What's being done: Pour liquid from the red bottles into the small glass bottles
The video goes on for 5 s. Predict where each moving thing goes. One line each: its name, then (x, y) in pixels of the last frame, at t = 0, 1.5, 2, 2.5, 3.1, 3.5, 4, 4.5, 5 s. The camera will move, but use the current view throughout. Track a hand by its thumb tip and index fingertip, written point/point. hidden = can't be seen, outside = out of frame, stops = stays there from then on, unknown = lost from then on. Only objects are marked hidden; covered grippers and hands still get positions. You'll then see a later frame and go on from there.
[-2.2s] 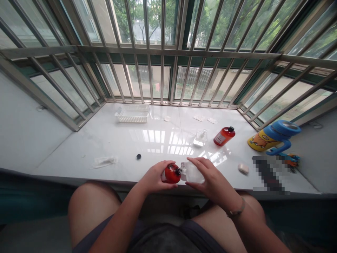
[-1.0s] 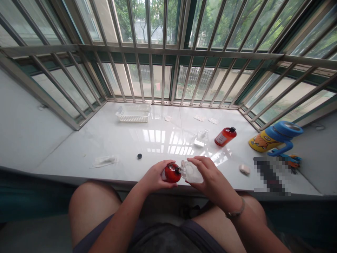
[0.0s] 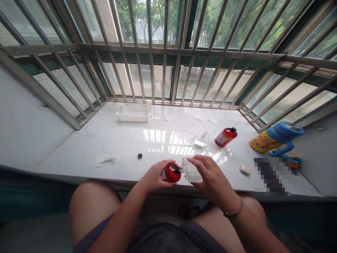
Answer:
small square glass bottle: (193, 171) (194, 168) (193, 167) (194, 167) (193, 166) (193, 165) (192, 164) (191, 162) (190, 162)
right hand: (195, 175)/(188, 160) (199, 172)/(188, 158) (201, 172)/(188, 158) (201, 171)/(187, 158) (202, 169)/(187, 158) (200, 167)/(186, 158) (198, 165)/(185, 158) stops

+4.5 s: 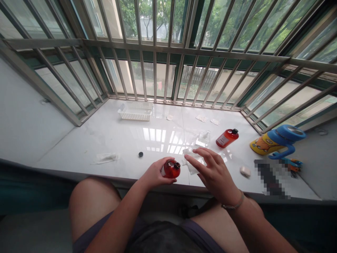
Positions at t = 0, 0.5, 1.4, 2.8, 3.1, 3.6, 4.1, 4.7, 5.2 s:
small square glass bottle: (193, 162) (192, 161) (189, 158) (185, 156) (184, 155) (183, 154) (182, 153) (180, 153) (179, 153)
right hand: (200, 164)/(186, 157) (198, 163)/(185, 158) (196, 163)/(182, 159) (193, 163)/(178, 160) (192, 163)/(177, 160) (191, 162)/(177, 160) (190, 161)/(176, 160) (187, 162)/(174, 162) (185, 163)/(172, 162)

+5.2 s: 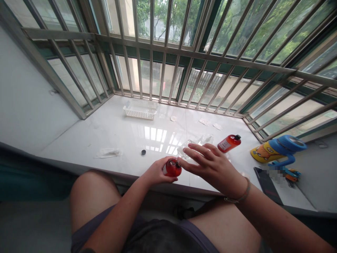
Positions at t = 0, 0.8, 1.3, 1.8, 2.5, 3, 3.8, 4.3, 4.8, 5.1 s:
red bottle: (173, 168) (166, 162) (168, 153) (168, 153) (168, 153) (168, 150) stops
small square glass bottle: (186, 153) (197, 163) (199, 161) stops
black screw cap: (143, 152) (143, 152) (145, 152) (147, 152) (191, 160) (176, 144) stops
left hand: (177, 181)/(176, 159) (174, 172)/(168, 153) (163, 159)/(156, 141) (147, 153)/(148, 149) (172, 168)/(166, 150) (175, 153)/(170, 136) (177, 157)/(168, 133) (178, 157)/(170, 134) (177, 157)/(171, 134) (174, 152)/(168, 134)
right hand: (192, 163)/(179, 161) (190, 167)/(202, 156) (195, 167)/(208, 156) (204, 173)/(211, 165) (183, 164)/(183, 156) (171, 148)/(171, 142) (174, 150)/(169, 146) (176, 155)/(179, 151) (178, 156)/(180, 156) (175, 149)/(173, 145)

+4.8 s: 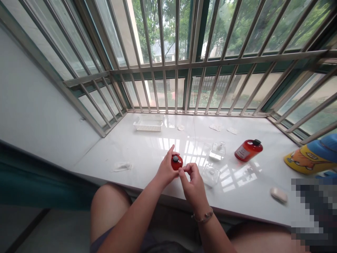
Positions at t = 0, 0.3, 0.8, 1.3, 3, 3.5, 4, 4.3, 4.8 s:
small square glass bottle: (211, 176) (211, 176) (211, 176) (211, 176) (210, 177) (204, 183) (206, 185) stops
white spray pump top with tube: (125, 167) (125, 167) (125, 167) hidden (210, 168) (206, 174) (205, 178) stops
left hand: (182, 170)/(173, 146) (179, 164)/(172, 145) (178, 167)/(171, 147) (126, 165)/(130, 159) (217, 190)/(212, 164) (215, 198)/(209, 170) (215, 196)/(205, 167) stops
right hand: (179, 169)/(182, 169) (176, 161)/(175, 157) (175, 162)/(177, 159) (174, 162)/(177, 158) (214, 168)/(215, 170) (203, 177)/(202, 171) (206, 184)/(214, 172) (209, 188)/(216, 176) (210, 189)/(218, 180)

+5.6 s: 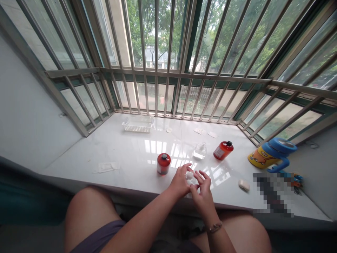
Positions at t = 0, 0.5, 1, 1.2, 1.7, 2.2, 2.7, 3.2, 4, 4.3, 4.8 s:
red bottle: (163, 164) (163, 164) (163, 164) (163, 164) (163, 164) (163, 164) (167, 159) (204, 160) stops
red bottle: (223, 150) (223, 150) (223, 150) (223, 150) (223, 150) (223, 150) (223, 150) (223, 150) (223, 150) (222, 150) (184, 150)
small square glass bottle: (191, 181) (193, 181) (193, 183) (194, 183) (192, 181) (201, 178) (224, 165) (223, 162) (223, 165) stops
small square glass bottle: (199, 152) (199, 152) (199, 152) (199, 152) (199, 152) (199, 152) (199, 152) (199, 152) (173, 154) (157, 164) (150, 162)
black screw cap: (164, 156) (164, 156) (164, 156) (164, 156) (164, 156) (164, 156) (166, 154) (204, 155) (202, 138) (201, 132) (201, 132)
black screw cap: (229, 143) (229, 143) (229, 143) (229, 143) (229, 143) (229, 143) (229, 143) (229, 143) (229, 143) (214, 144) (189, 144)
white spray pump top with tube: (190, 176) (190, 176) (190, 176) (190, 176) (189, 175) (201, 171) (227, 160) (227, 154) (229, 160) (229, 162) hidden
left hand: (197, 188)/(191, 165) (197, 189)/(191, 165) (199, 189)/(192, 166) (197, 187)/(192, 166) (189, 178)/(189, 166) (195, 193)/(195, 169) (173, 160)/(168, 150) (209, 171)/(203, 149) (180, 160)/(174, 148) (162, 160)/(161, 158) (156, 157)/(153, 156)
right hand: (192, 184)/(200, 174) (192, 183)/(200, 174) (191, 179)/(199, 174) (190, 179)/(197, 172) (190, 177)/(196, 180) (202, 171)/(206, 174) (226, 160)/(231, 158) (221, 151)/(223, 149) (182, 148)/(179, 144) (214, 144)/(220, 141) (187, 150)/(184, 141)

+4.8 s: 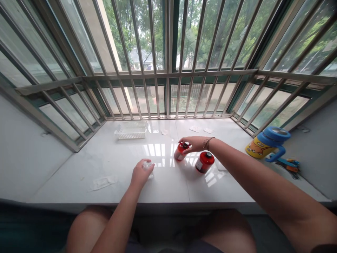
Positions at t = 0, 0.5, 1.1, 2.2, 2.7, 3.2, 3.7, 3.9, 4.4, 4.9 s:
red bottle: (204, 162) (200, 160) (194, 139) stops
red bottle: (182, 152) (162, 165) (162, 165) (186, 177) (182, 177) (179, 176) (180, 176) (180, 176) (180, 176) (182, 174)
small square glass bottle: (222, 167) (222, 167) (221, 160) (217, 149) stops
black screw cap: (186, 145) (161, 157) (161, 157) (187, 173) (181, 171) (181, 171) (180, 169) (168, 173) (125, 178) (129, 175)
white spray pump top with tube: hidden hidden (222, 153) (220, 145) stops
left hand: (153, 164)/(151, 163) (153, 164)/(151, 163) (153, 164)/(151, 163) (153, 169)/(136, 158) (179, 174)/(184, 166) (187, 184)/(178, 170) (182, 172)/(180, 167) (174, 177)/(167, 173) (128, 180)/(125, 176) (151, 167)/(151, 160)
right hand: (184, 153)/(180, 143) (205, 163)/(196, 151) (225, 163)/(217, 151) (178, 183)/(183, 168) (174, 179)/(181, 167) (173, 179)/(181, 167) (172, 180)/(182, 167) (173, 179)/(181, 167) (173, 179)/(182, 167) (174, 177)/(183, 165)

